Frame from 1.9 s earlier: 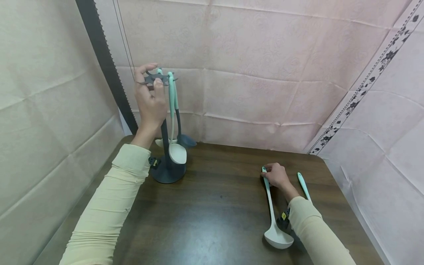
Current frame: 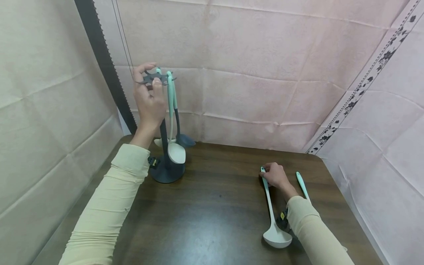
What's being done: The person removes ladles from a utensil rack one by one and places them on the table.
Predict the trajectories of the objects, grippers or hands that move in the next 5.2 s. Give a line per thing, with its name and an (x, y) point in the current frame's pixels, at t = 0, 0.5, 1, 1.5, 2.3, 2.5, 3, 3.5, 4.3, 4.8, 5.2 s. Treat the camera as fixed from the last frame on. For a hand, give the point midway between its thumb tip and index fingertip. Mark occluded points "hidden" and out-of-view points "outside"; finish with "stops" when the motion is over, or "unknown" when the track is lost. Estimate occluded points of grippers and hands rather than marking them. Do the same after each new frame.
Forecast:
right hand: (260, 171) (259, 171) (259, 171) (256, 159) unknown

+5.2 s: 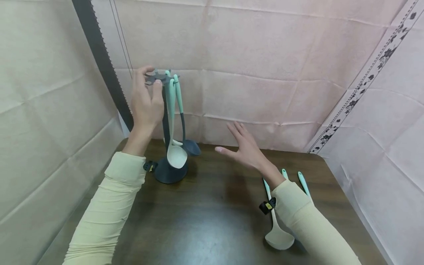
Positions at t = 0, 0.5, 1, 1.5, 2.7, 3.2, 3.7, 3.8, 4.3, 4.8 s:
white ladle with mint handle: (172, 128) (171, 130) (171, 130) (171, 130) (169, 130) (169, 133) (176, 135) (176, 135) (183, 137) (185, 135)
right hand: (221, 136) (206, 124) (199, 116) (185, 113) (168, 91) (168, 88) (169, 91) (169, 91) (171, 92) (173, 91)

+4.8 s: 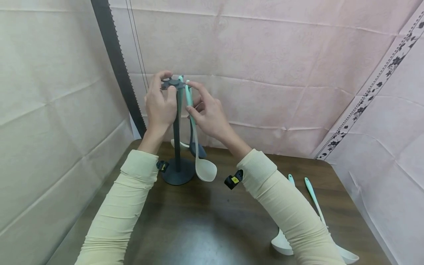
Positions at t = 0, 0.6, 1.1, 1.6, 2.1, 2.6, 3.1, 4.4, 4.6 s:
white ladle with mint handle: (196, 138) (195, 137) (194, 138) (196, 138) (201, 138) (205, 140) (212, 143) (221, 148) (223, 147)
left hand: (170, 79) (170, 79) (170, 79) (171, 78) (171, 79) (171, 79) (171, 79) (153, 74) (148, 69)
right hand: (186, 95) (186, 94) (187, 93) (192, 93) (196, 96) (201, 97) (207, 100) (218, 107) (220, 106)

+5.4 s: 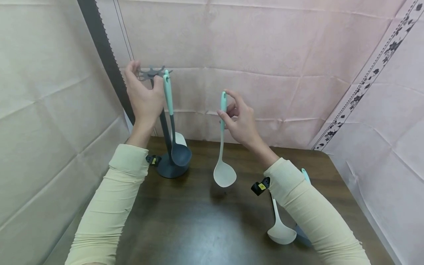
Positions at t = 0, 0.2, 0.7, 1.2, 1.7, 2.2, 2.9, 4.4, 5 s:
white ladle with mint handle: (222, 144) (222, 145) (225, 148) (228, 152) (234, 159) (240, 166) (245, 175) (248, 189) (250, 194)
right hand: (219, 102) (220, 103) (222, 107) (225, 110) (231, 115) (236, 121) (241, 129) (245, 146) (247, 152)

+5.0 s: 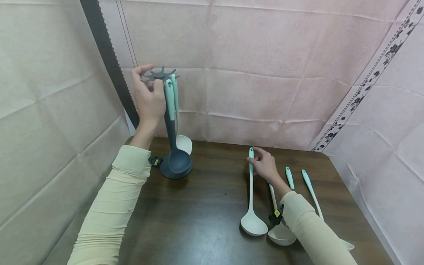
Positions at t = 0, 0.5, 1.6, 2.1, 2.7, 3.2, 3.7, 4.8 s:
white ladle with mint handle: (251, 196) (252, 199) (253, 203) (254, 204) stops
right hand: (248, 153) (249, 156) (249, 162) (249, 165) stops

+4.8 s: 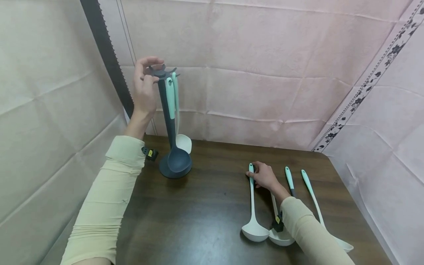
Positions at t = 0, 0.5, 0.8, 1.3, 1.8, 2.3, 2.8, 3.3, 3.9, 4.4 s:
right hand: (248, 168) (246, 166) (245, 164) (245, 155) (246, 152) (240, 149) (229, 139) (219, 134) (204, 121) (187, 104)

